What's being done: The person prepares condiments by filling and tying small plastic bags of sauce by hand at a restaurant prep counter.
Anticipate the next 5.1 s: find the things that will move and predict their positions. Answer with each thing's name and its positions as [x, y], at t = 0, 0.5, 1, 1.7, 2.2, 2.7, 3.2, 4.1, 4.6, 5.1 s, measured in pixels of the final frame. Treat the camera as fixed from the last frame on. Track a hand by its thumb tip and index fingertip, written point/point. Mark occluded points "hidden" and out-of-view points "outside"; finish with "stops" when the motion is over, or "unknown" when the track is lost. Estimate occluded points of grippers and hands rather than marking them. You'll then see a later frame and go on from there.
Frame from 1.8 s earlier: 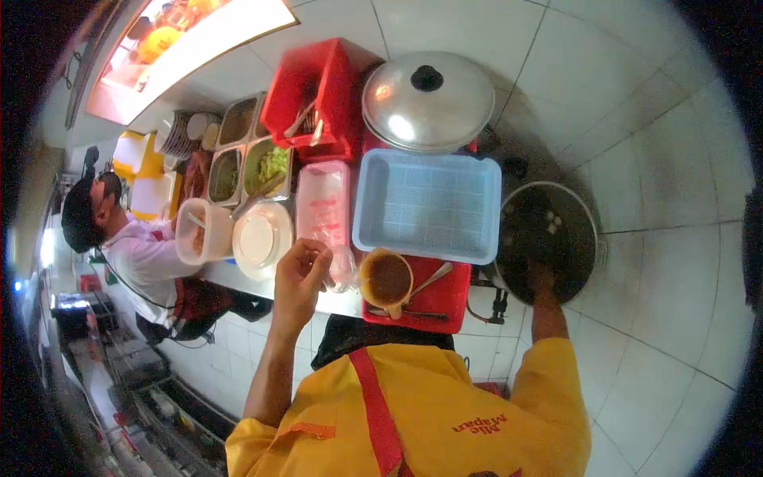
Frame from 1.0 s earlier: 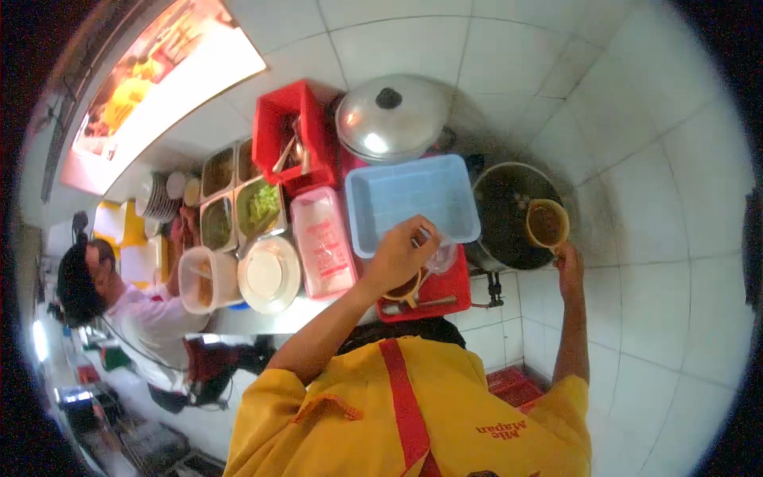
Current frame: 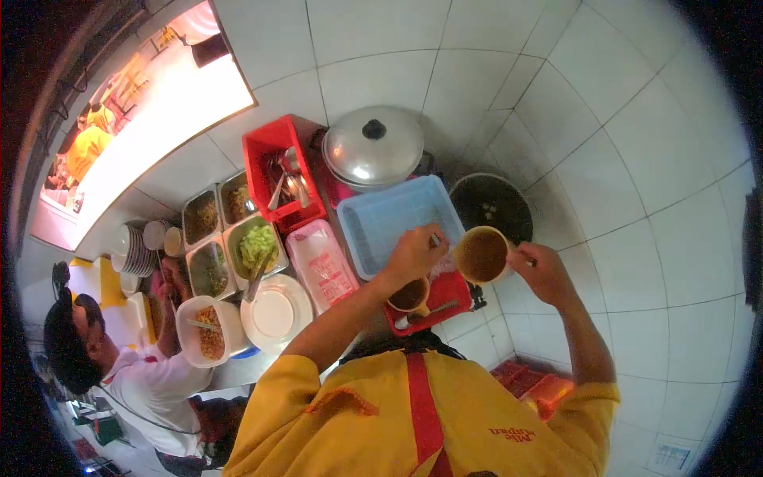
yellow plastic jug: [483, 254] [483, 253] [483, 252] [481, 256] [485, 261] [462, 276] [492, 249] [500, 245] [502, 245] [497, 249]
small clear plastic sauce bag: [445, 259] [445, 257] [445, 257] [445, 259] [441, 258] [411, 242] [436, 255] [451, 256] stops
left hand: [445, 243]/[440, 242] [447, 242]/[443, 244] [446, 241]/[445, 245] [449, 242]/[447, 248] [443, 241]/[446, 244] [403, 223]/[410, 223] [430, 229]/[436, 232] [459, 234]/[464, 233] [462, 236]/[466, 233] [454, 232]/[458, 234]
right hand: [510, 255]/[516, 262] [509, 254]/[517, 260] [510, 253]/[516, 258] [508, 259]/[514, 261] [510, 271]/[507, 278] [486, 287]/[477, 291] [524, 254]/[518, 262] [521, 246]/[527, 249] [521, 246]/[528, 250] [526, 250]/[519, 258]

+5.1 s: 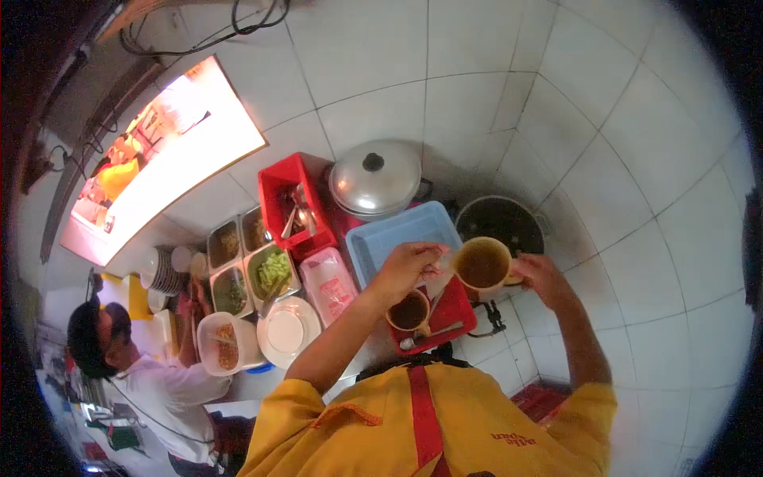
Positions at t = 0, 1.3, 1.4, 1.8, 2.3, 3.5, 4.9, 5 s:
yellow plastic jug: [483, 265] [451, 298] stops
small clear plastic sauce bag: [438, 277] [333, 371] [326, 368] [328, 369] [314, 366] [298, 337] [304, 348] [301, 348]
left hand: [438, 250]/[445, 252] [325, 367]/[330, 368] [323, 364]/[327, 366] [320, 362]/[322, 363] [304, 374]/[309, 362] [301, 349]/[299, 334] [310, 358]/[301, 333] [307, 358]/[298, 332]
right hand: [514, 263]/[509, 273] [487, 279]/[483, 284] [448, 295]/[450, 290] [327, 380]/[329, 362] [327, 373]/[333, 367] [297, 338]/[305, 331] [310, 340]/[319, 345] [307, 341]/[317, 343]

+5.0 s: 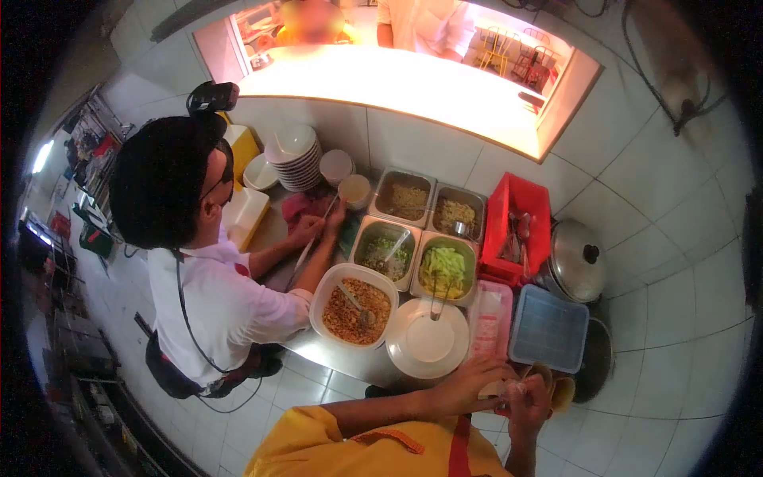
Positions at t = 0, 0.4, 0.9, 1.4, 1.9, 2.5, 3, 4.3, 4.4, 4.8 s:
small clear plastic sauce bag: [498, 390] [502, 388] [508, 384] [498, 387] [509, 380] [512, 382] [507, 361] [480, 325] [479, 330] [477, 342]
left hand: [499, 403]/[512, 377] [500, 394]/[510, 381] [500, 391]/[508, 381] [499, 394]/[504, 377] [499, 391]/[511, 374] [497, 389]/[499, 374] [492, 377]/[501, 358] [476, 333]/[482, 317] [476, 333]/[482, 319] [479, 338]/[475, 330]
right hand: [511, 388]/[516, 394] [512, 388]/[519, 391] [502, 390]/[512, 386] [505, 388]/[511, 394] [515, 384]/[519, 394] [522, 376]/[518, 378] [504, 361]/[507, 360] [471, 314]/[487, 299] [475, 322]/[488, 312] [505, 335]/[507, 340]

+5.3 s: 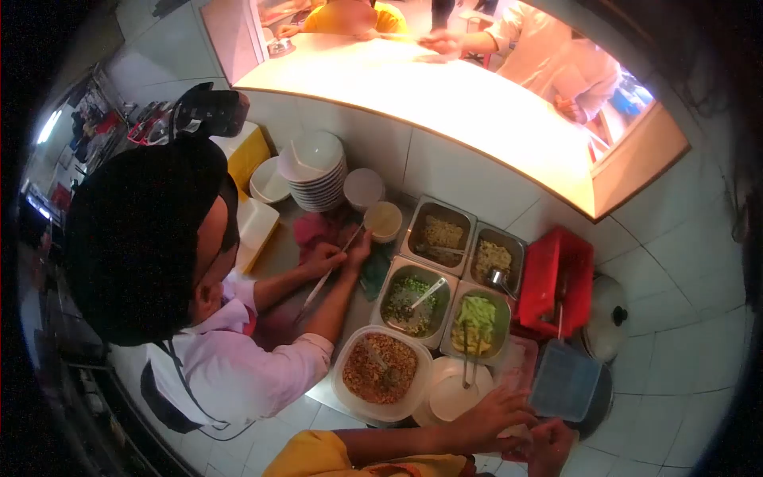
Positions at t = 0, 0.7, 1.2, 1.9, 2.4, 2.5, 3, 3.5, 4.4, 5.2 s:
small clear plastic sauce bag: [517, 435] [524, 452] [520, 453] outside [514, 460] [514, 465] [524, 455] [525, 465] [483, 462] [482, 454]
left hand: [518, 440]/[531, 420] [519, 451]/[529, 446] [519, 459]/[525, 454] outside [519, 476]/[531, 464] outside/[532, 463] outside/[530, 453] outside/[533, 456] [496, 476]/[479, 461] [485, 456]/[482, 449]
right hand: [537, 425]/[534, 432] [559, 450]/[551, 457] [544, 450]/[545, 443] outside [523, 461]/[529, 456] [529, 466]/[535, 460] [527, 461]/[532, 452] [523, 463]/[527, 455] [483, 465]/[483, 457] [488, 455]/[489, 452]

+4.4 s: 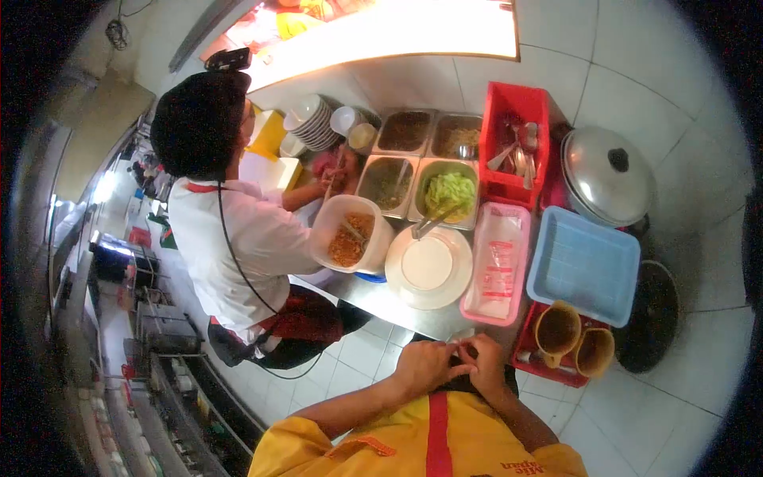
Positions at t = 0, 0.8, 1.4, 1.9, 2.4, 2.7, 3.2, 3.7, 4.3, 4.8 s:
small clear plastic sauce bag: [459, 348] [465, 341] [472, 334] [472, 335] [471, 338] [469, 338] [469, 339] [470, 343] [476, 336] [475, 337]
left hand: [471, 370]/[455, 346] [467, 344]/[466, 336] [470, 329]/[470, 330] [469, 332]/[469, 335] [465, 340]/[472, 334] [466, 338]/[467, 334] [468, 336]/[469, 332] [469, 342]/[471, 342] [474, 340]/[468, 340] [476, 339]/[471, 339]
right hand: [463, 356]/[463, 344] [473, 345]/[475, 341] [477, 341]/[475, 330] [476, 341]/[477, 334] [476, 338]/[478, 330] [473, 338]/[477, 337] [473, 338]/[479, 338] [468, 346]/[469, 343] [472, 340]/[479, 336] [479, 338]/[484, 333]

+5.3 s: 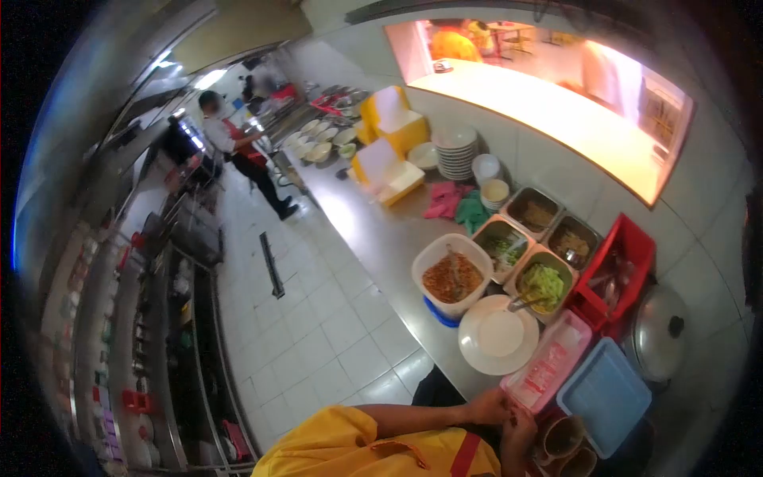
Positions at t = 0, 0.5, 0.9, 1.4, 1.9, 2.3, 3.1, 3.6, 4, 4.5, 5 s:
small clear plastic sauce bag: [508, 414] [506, 414] [511, 417] [510, 417] [508, 416] [507, 421] [501, 418] [540, 402] [598, 372] [593, 383] [593, 383]
small empty clear plastic bag: hidden hidden hidden hidden hidden hidden hidden hidden hidden [554, 360] [552, 376]
left hand: [510, 414]/[507, 410] [509, 416]/[510, 409] [509, 412]/[518, 402] [510, 415]/[514, 409] [509, 416]/[516, 410] [503, 417]/[504, 416] [496, 418]/[506, 412] [536, 399]/[548, 387] [554, 378]/[570, 355] [548, 360]/[549, 355] [547, 384]/[548, 383]
right hand: [508, 420]/[512, 408] [514, 414]/[517, 407] [516, 412]/[517, 409] [516, 414]/[517, 413] [514, 413]/[518, 417] [514, 416]/[512, 423] [511, 412]/[509, 418] [558, 397]/[556, 411] [590, 376]/[591, 386] [580, 387]/[587, 381] [549, 395]/[561, 372]

